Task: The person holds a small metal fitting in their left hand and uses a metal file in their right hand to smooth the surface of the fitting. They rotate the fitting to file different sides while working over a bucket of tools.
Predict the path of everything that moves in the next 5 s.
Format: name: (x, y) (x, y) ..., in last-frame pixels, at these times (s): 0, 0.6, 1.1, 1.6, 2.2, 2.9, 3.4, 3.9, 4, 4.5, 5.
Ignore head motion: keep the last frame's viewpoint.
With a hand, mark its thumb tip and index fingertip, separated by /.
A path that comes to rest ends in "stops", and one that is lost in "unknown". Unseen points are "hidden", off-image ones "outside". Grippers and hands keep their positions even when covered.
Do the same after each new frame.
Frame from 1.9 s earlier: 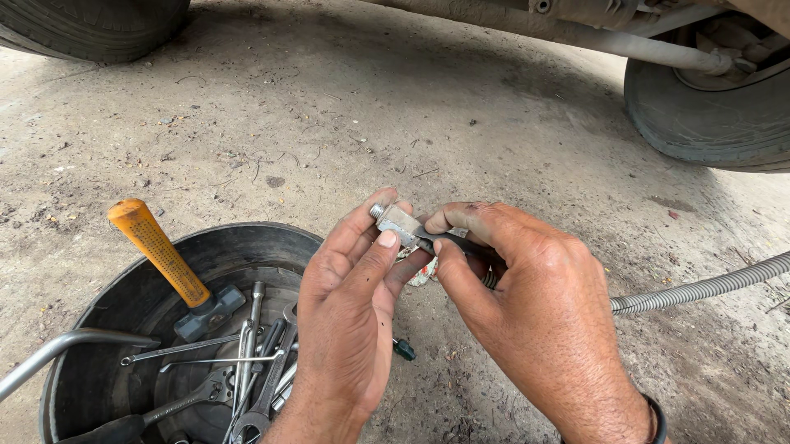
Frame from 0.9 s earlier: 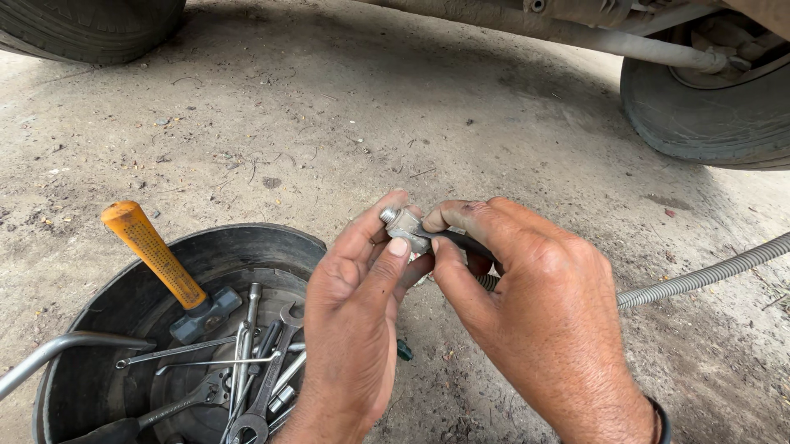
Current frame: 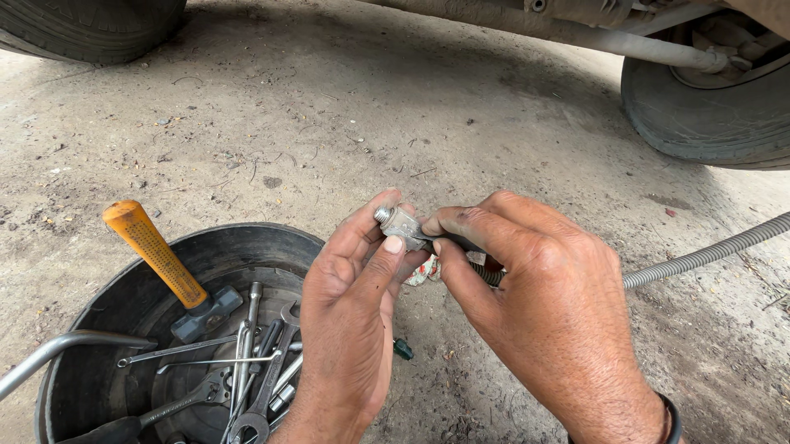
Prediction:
small metal fitting on a ribbed cable: (402, 226) (403, 227) (400, 226) (402, 225) (387, 218) (383, 220) (393, 226) (386, 224) (397, 228) (385, 224) (400, 230)
thin flat metal file (hacksaw blade): (467, 243) (441, 232) (431, 234) (430, 228) (456, 239) (464, 253) (471, 251) (464, 251) (463, 248) stops
left hand: (393, 241)/(393, 201) (394, 241)/(394, 201) (391, 243)/(392, 201) (393, 239)/(394, 198) (380, 238)/(375, 195) (375, 237)/(370, 190) (384, 241)/(381, 195) (381, 242)/(374, 196) (385, 243)/(385, 198) (378, 239)/(377, 195) (389, 244)/(388, 200)
right hand: (445, 255)/(447, 228) (437, 247)/(442, 224) (437, 251)/(439, 229) (436, 246)/(436, 222) (429, 233)/(432, 218) (425, 245)/(419, 229) (429, 242)/(428, 224) (427, 247)/(422, 226) (429, 244)/(423, 222) (430, 249)/(433, 224) (433, 248)/(433, 224)

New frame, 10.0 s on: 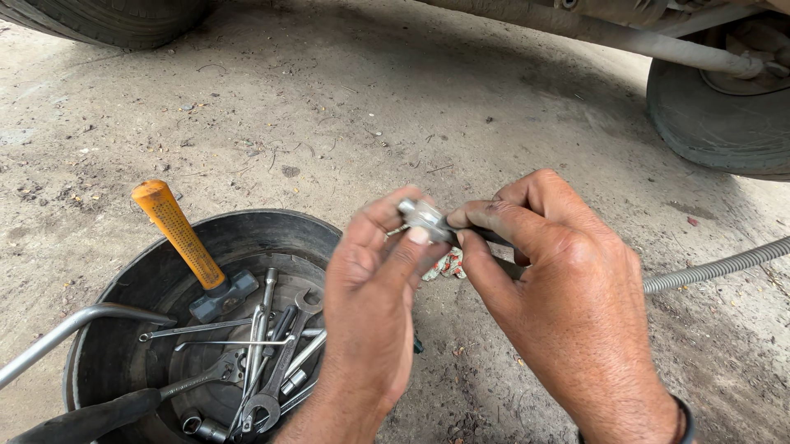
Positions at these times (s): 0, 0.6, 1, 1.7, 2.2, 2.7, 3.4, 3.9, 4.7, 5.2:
thin flat metal file (hacksaw blade): (494, 237) (496, 236) (503, 233) (509, 233) (526, 226) (508, 235) (496, 235) stops
right hand: (468, 247)/(475, 222) (473, 245)/(480, 219) (474, 239)/(478, 216) (476, 245)/(479, 218) (490, 230)/(487, 210) (476, 245)/(477, 218) (465, 243)/(470, 215) (466, 238)/(468, 213) (470, 248)/(474, 219) (472, 250)/(472, 222)

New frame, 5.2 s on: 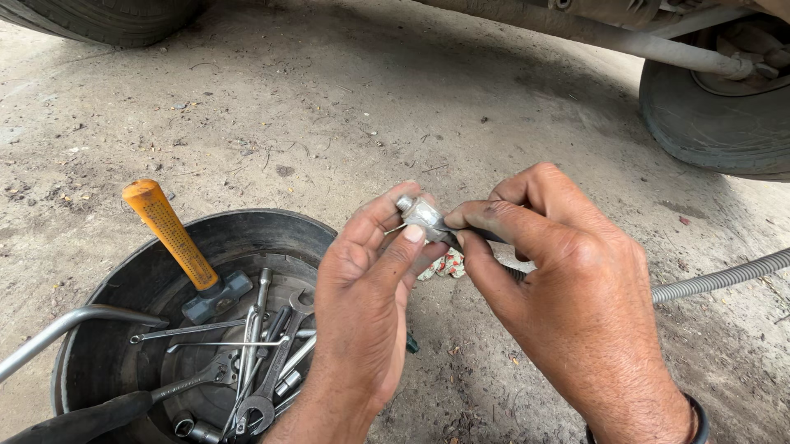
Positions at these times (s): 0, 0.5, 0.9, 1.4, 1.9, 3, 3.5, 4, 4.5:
small metal fitting on a ribbed cable: (422, 216) (426, 219) (419, 214) (408, 204) (421, 209) (428, 216) (436, 221) (419, 208) (437, 217)
thin flat metal file (hacksaw blade): (490, 234) (489, 235) (489, 236) (484, 231) (484, 229) (489, 232) (486, 228) (498, 228) (510, 223)
left hand: (413, 229)/(414, 193) (415, 227)/(417, 188) (408, 224)/(406, 186) (394, 215)/(395, 176) (411, 223)/(414, 179) (419, 232)/(422, 190) (431, 235)/(435, 194) (408, 224)/(409, 183) (433, 229)/(435, 187)
right hand: (466, 250)/(465, 222) (465, 244)/(468, 222) (467, 249)/(470, 225) (455, 241)/(457, 213) (460, 237)/(461, 208) (458, 240)/(462, 215) (462, 236)/(465, 207) (466, 235)/(466, 210) (473, 223)/(471, 203)

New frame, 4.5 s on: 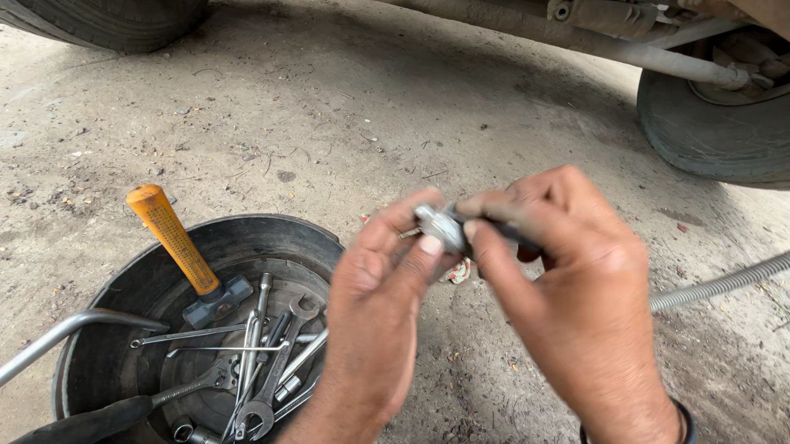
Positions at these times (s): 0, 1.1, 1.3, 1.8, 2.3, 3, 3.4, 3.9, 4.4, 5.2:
small metal fitting on a ribbed cable: (439, 226) (427, 228) (442, 234) (454, 236) (453, 234) (458, 237) (460, 237) (455, 240) (469, 256) (458, 255)
thin flat metal file (hacksaw blade): (511, 232) (534, 159) (536, 160) (544, 153) (546, 153) (547, 138) (519, 133) (493, 156) (481, 179) (467, 190)
left hand: (435, 238)/(438, 196) (407, 232)/(416, 202) (418, 237)/(433, 206) (431, 242)/(449, 207) (435, 242)/(449, 203) (438, 241)/(451, 205) (439, 243)/(451, 205) (441, 242)/(456, 207) (457, 258)/(473, 225) (447, 253)/(467, 222)
right hand: (475, 231)/(473, 212) (520, 200)/(497, 199) (505, 204)/(498, 183) (498, 204)/(510, 183) (491, 207)/(507, 188) (499, 207)/(515, 177) (484, 215)/(496, 180) (475, 238)/(478, 205) (491, 253)/(483, 222) (478, 258)/(469, 234)

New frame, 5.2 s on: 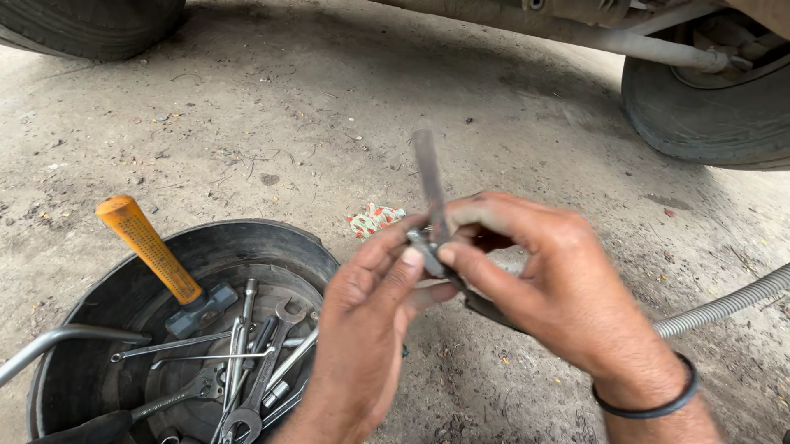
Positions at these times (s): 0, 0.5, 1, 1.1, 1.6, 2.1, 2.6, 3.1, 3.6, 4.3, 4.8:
small metal fitting on a ribbed cable: (427, 253) (417, 235) (405, 229) (406, 229) (408, 229) (411, 231) (415, 233) (418, 236) (410, 232) (406, 228) (405, 228)
thin flat metal file (hacksaw blade): (431, 187) (501, 159) (519, 182) (523, 180) (520, 186) (528, 191) (529, 198) (531, 197) (526, 208) (517, 194) (523, 201)
left hand: (415, 252)/(436, 220) (399, 239)/(410, 205) (378, 227)/(398, 200) (377, 228)/(401, 204) (384, 231)/(403, 201) (389, 234)/(406, 203) (394, 236)/(414, 205) (400, 240)/(417, 210) (389, 233)/(409, 203) (380, 230)/(404, 200) (379, 234)/(401, 200)
right hand: (445, 256)/(435, 232) (462, 207)/(473, 196) (471, 210)/(484, 179) (469, 204)/(484, 180) (449, 209)/(477, 185) (450, 207)/(475, 191) (453, 209)/(487, 189) (456, 209)/(488, 191) (448, 214)/(472, 200) (436, 216)/(445, 202) (440, 218)/(451, 204)

